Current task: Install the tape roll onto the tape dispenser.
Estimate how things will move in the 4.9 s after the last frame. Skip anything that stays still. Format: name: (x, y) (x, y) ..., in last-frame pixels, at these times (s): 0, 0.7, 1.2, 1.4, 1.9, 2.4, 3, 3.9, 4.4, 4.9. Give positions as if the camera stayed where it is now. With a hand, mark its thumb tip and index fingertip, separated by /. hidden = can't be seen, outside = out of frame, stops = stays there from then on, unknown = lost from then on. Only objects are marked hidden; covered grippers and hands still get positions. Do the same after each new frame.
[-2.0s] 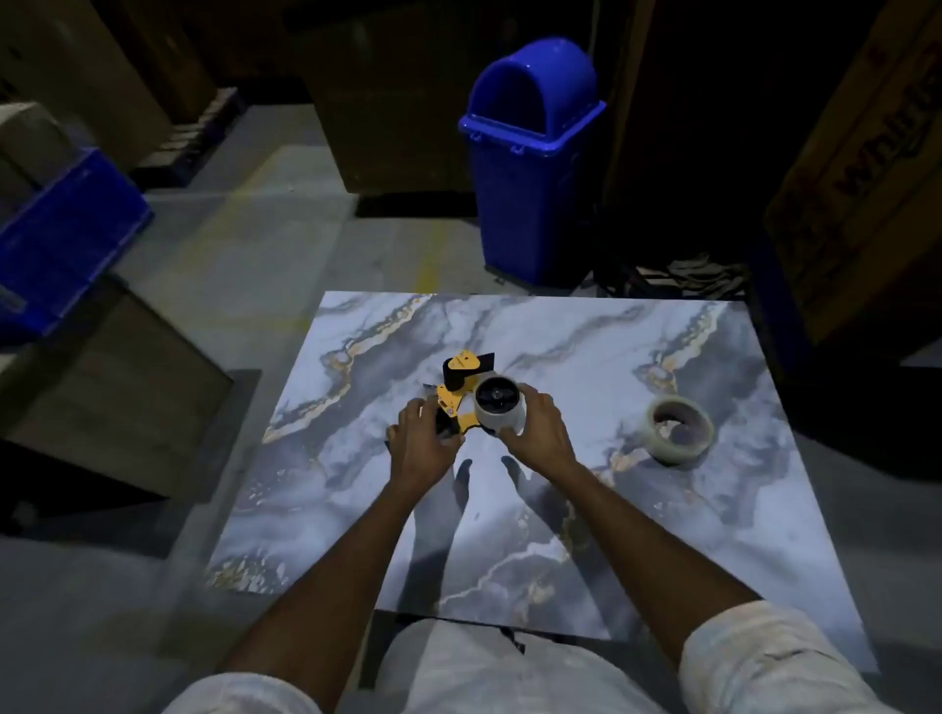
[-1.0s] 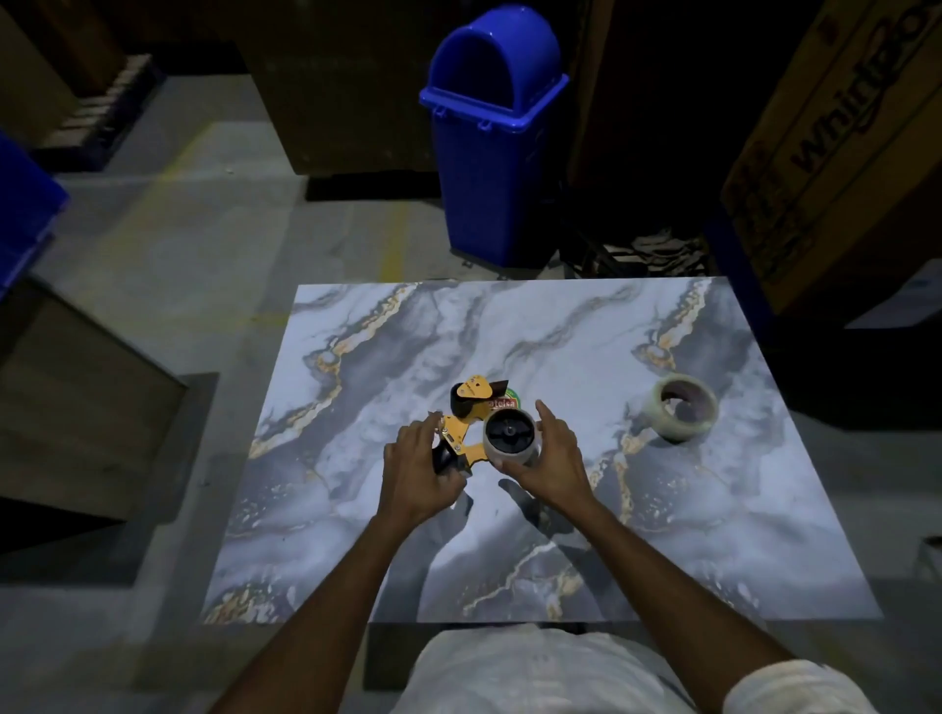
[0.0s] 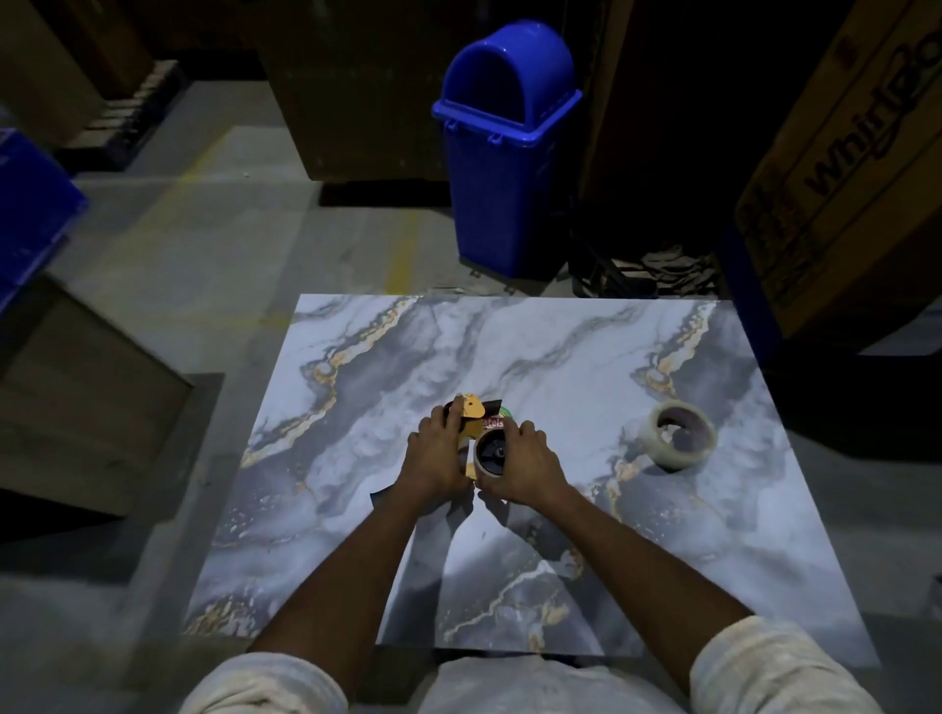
empty cardboard tape core: (495, 453) (495, 436) (533, 431) (574, 459) (677, 498) (691, 533) stops
clear packing tape roll: (679, 434) (679, 434) (679, 434) (679, 434) (679, 434) (679, 434) (676, 429) (611, 435) (588, 442) (553, 429)
left hand: (478, 474)/(458, 398) (480, 465)/(451, 393) (479, 466)/(464, 399) (478, 469)/(472, 405) (584, 486)/(573, 447) (637, 525)/(620, 489) (624, 508)/(598, 466) (620, 438)/(594, 449) (574, 405)/(578, 443) (538, 435)/(548, 440)
right hand: (473, 478)/(504, 423) (484, 454)/(493, 415) (516, 460)/(539, 402) (551, 483)/(593, 439) (665, 522)/(711, 482) (682, 560)/(740, 506) (655, 457)/(720, 414) (612, 474)/(658, 426) (604, 457)/(601, 450) (571, 446)/(600, 422)

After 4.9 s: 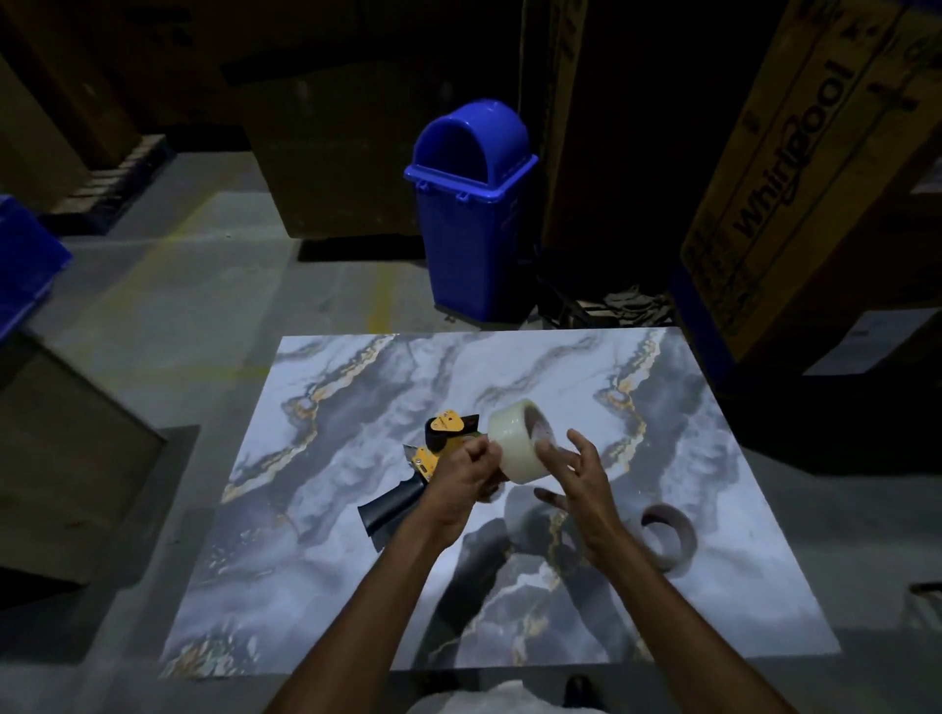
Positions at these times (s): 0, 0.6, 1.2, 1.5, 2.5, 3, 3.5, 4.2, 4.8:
clear packing tape roll: (521, 440) (508, 459) (505, 453) (497, 462) (512, 462) (498, 458) (477, 454) stops
left hand: (505, 441)/(515, 446) (491, 484)/(497, 466) (472, 439)/(487, 440) (474, 443)/(486, 444) (493, 484)/(487, 448) (470, 474)/(471, 461) (456, 497)/(435, 452) (448, 490)/(424, 440) (446, 492)/(424, 443)
right hand: (534, 447)/(562, 431) (510, 457)/(515, 457) (515, 494)/(518, 473) (494, 490)/(503, 476) (510, 498)/(501, 420) (494, 493)/(485, 416) (470, 488)/(464, 418) (445, 484)/(459, 416) (435, 463)/(479, 427)

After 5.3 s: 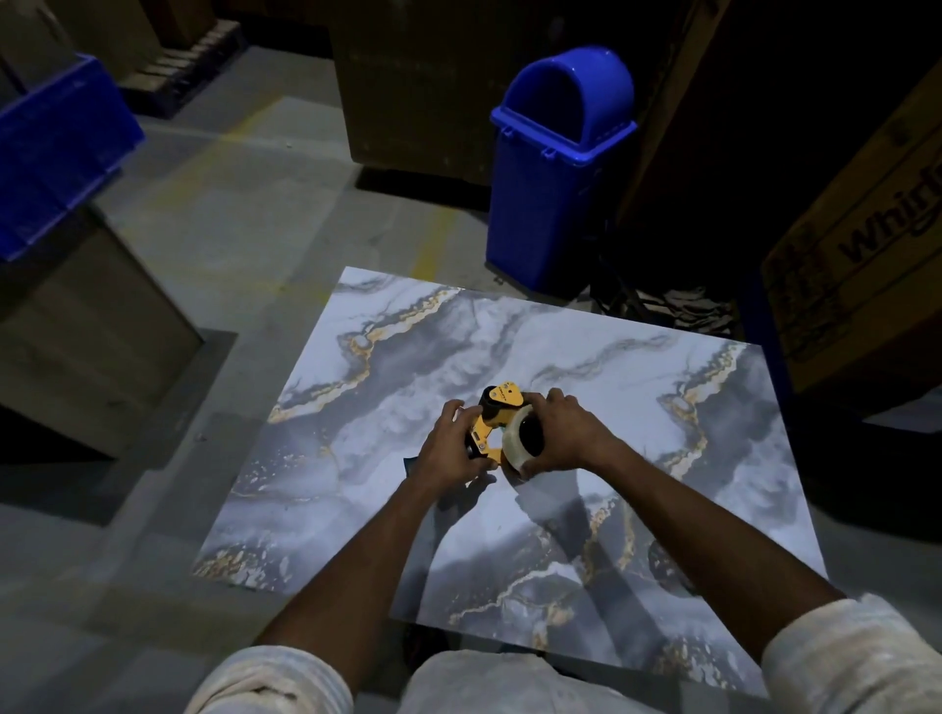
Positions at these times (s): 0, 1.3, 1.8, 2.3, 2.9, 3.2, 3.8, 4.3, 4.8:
yellow and black tape dispenser: (483, 430) (480, 442) (502, 443) (503, 445) (509, 444) (510, 444) (513, 445) (516, 445) (506, 448)
clear packing tape roll: (525, 439) (527, 449) (545, 458) (542, 469) (545, 467) (546, 469) (548, 471) (546, 472) (539, 478)
left hand: (498, 467)/(481, 410) (494, 462)/(460, 450) (501, 471)/(476, 467) (486, 466)/(473, 461) (515, 467)/(523, 441) (524, 466)/(529, 444) (514, 463)/(513, 461) (518, 461)/(523, 429) (508, 486)/(498, 507)
right hand: (522, 476)/(527, 396) (516, 491)/(531, 422) (526, 484)/(544, 430) (525, 493)/(542, 434) (534, 502)/(550, 420) (545, 508)/(552, 422) (537, 504)/(550, 423) (526, 491)/(544, 435) (528, 508)/(532, 445)

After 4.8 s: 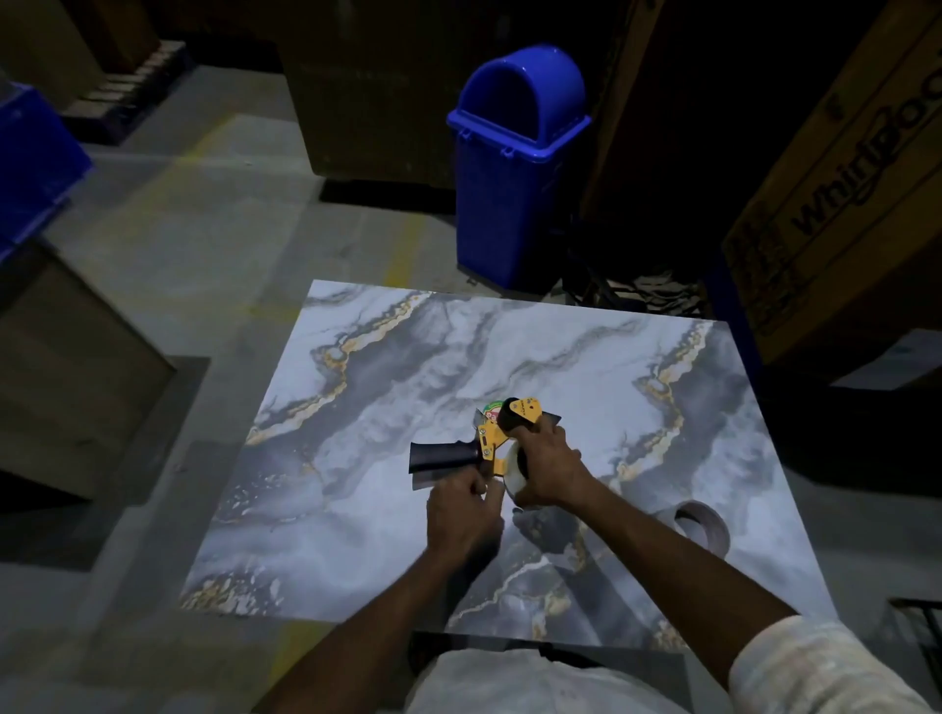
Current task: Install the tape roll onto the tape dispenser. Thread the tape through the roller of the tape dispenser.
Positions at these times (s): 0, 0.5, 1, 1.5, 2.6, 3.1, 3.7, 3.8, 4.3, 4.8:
yellow and black tape dispenser: (489, 445) (515, 439) (579, 405) (572, 422) (566, 417) (569, 421) (556, 421) (554, 421) (568, 440) (538, 446)
clear packing tape roll: (524, 471) (543, 475) (605, 464) (581, 486) (562, 468) (566, 477) (564, 475) (564, 477) (543, 502) (559, 508)
left hand: (494, 482)/(486, 504) (496, 420)/(536, 441) (560, 369)/(582, 398) (586, 379)/(577, 424) (554, 453)/(548, 474) (559, 462)/(553, 477) (556, 481)/(544, 487) (552, 486)/(537, 483) (602, 414)/(556, 377) (538, 430)/(538, 412)
right hand: (516, 502)/(514, 439) (533, 505)/(546, 443) (598, 504)/(607, 424) (581, 511)/(586, 443) (572, 462)/(578, 417) (583, 446)/(586, 454) (573, 426)/(579, 440) (572, 430)/(576, 443) (571, 472)/(566, 474) (576, 487)/(566, 490)

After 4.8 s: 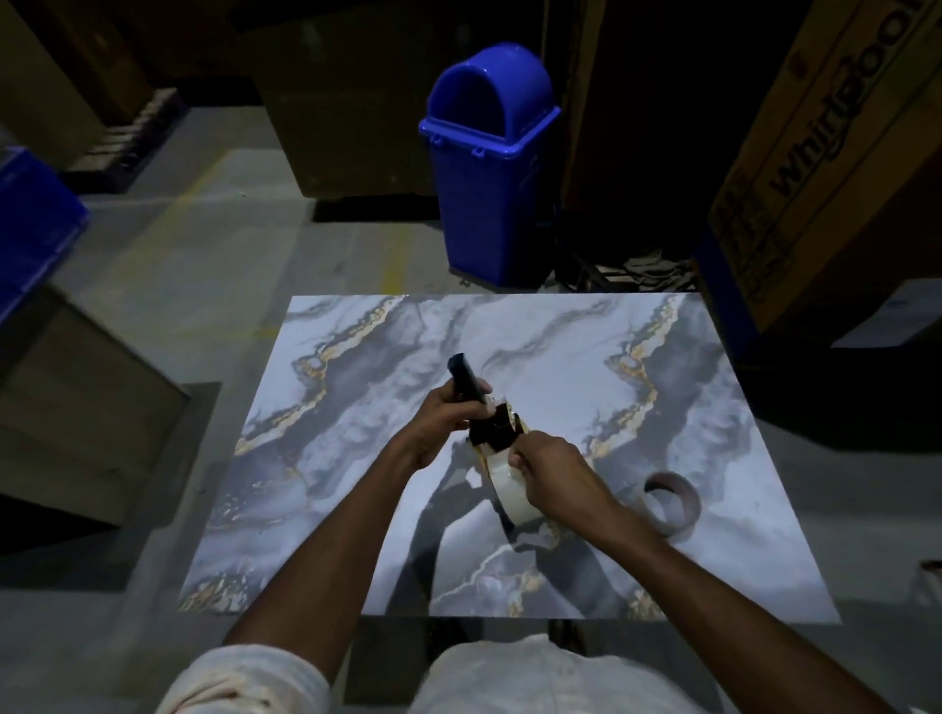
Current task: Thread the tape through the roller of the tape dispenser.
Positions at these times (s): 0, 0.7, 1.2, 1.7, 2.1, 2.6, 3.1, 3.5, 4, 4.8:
yellow and black tape dispenser: (492, 428) (487, 445) (496, 454) (501, 463) (497, 466) (508, 460) (512, 454) (498, 450) (490, 445) (489, 443)
clear packing tape roll: (515, 486) (523, 493) (522, 492) (520, 475) (519, 470) (519, 450) (515, 444) (504, 440) (493, 439) (492, 442)
left hand: (489, 413)/(491, 396) (465, 467)/(465, 441) (473, 481)/(480, 453) (500, 515)/(498, 483) (476, 472)/(473, 475) (520, 495)/(496, 462) (525, 490)/(500, 450) (508, 484)/(485, 453) (496, 481)/(478, 452) (485, 491)/(473, 456)
right hand: (531, 464)/(520, 468) (518, 458)/(529, 473) (536, 444)/(529, 451) (541, 452)/(525, 444) (531, 463)/(519, 448) (557, 479)/(542, 458) (560, 468)/(539, 450) (535, 454)/(516, 446) (513, 433)/(505, 434) (539, 338)/(531, 351)

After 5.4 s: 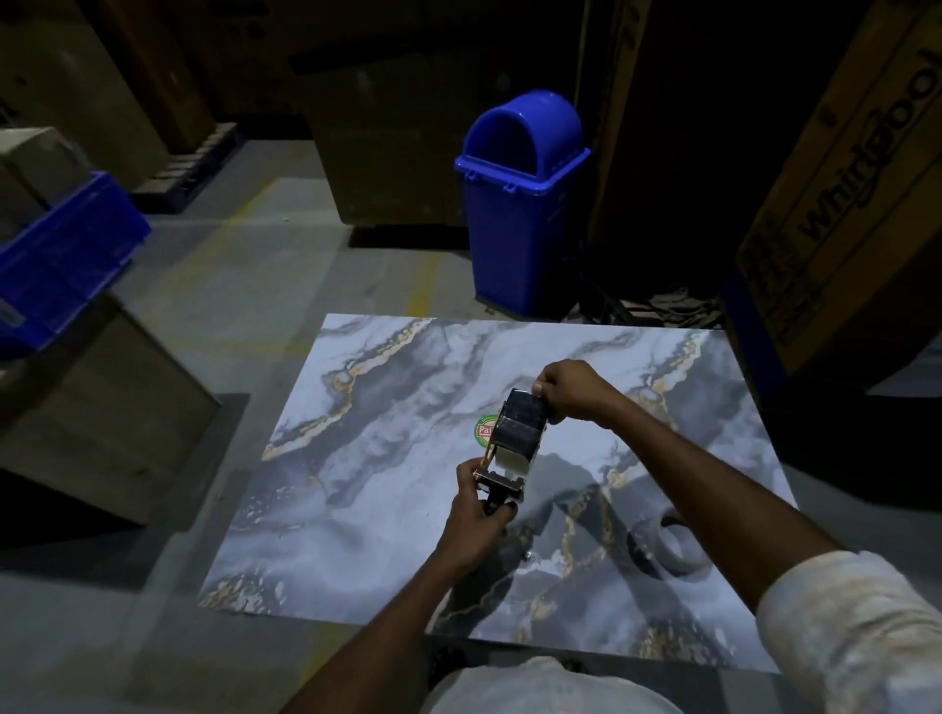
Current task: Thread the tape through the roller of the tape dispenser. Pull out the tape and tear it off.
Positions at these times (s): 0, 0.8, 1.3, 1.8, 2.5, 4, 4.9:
yellow and black tape dispenser: (506, 461) (508, 466) (504, 466) (501, 470) (610, 576) (635, 704) outside
clear packing tape roll: (512, 456) (512, 459) (521, 448) (533, 451) (646, 536) (670, 632) (611, 704)
left hand: (508, 508)/(492, 467) (501, 463)/(497, 475) (497, 447)/(490, 481) (489, 449)/(505, 484) (592, 571)/(607, 555) (559, 603)/(552, 598) (587, 624)/(577, 619)
right hand: (545, 388)/(548, 401) (541, 393)/(542, 405) (543, 396)/(534, 400) (590, 420)/(587, 437) (590, 628)/(569, 577) outside/(677, 698) outside

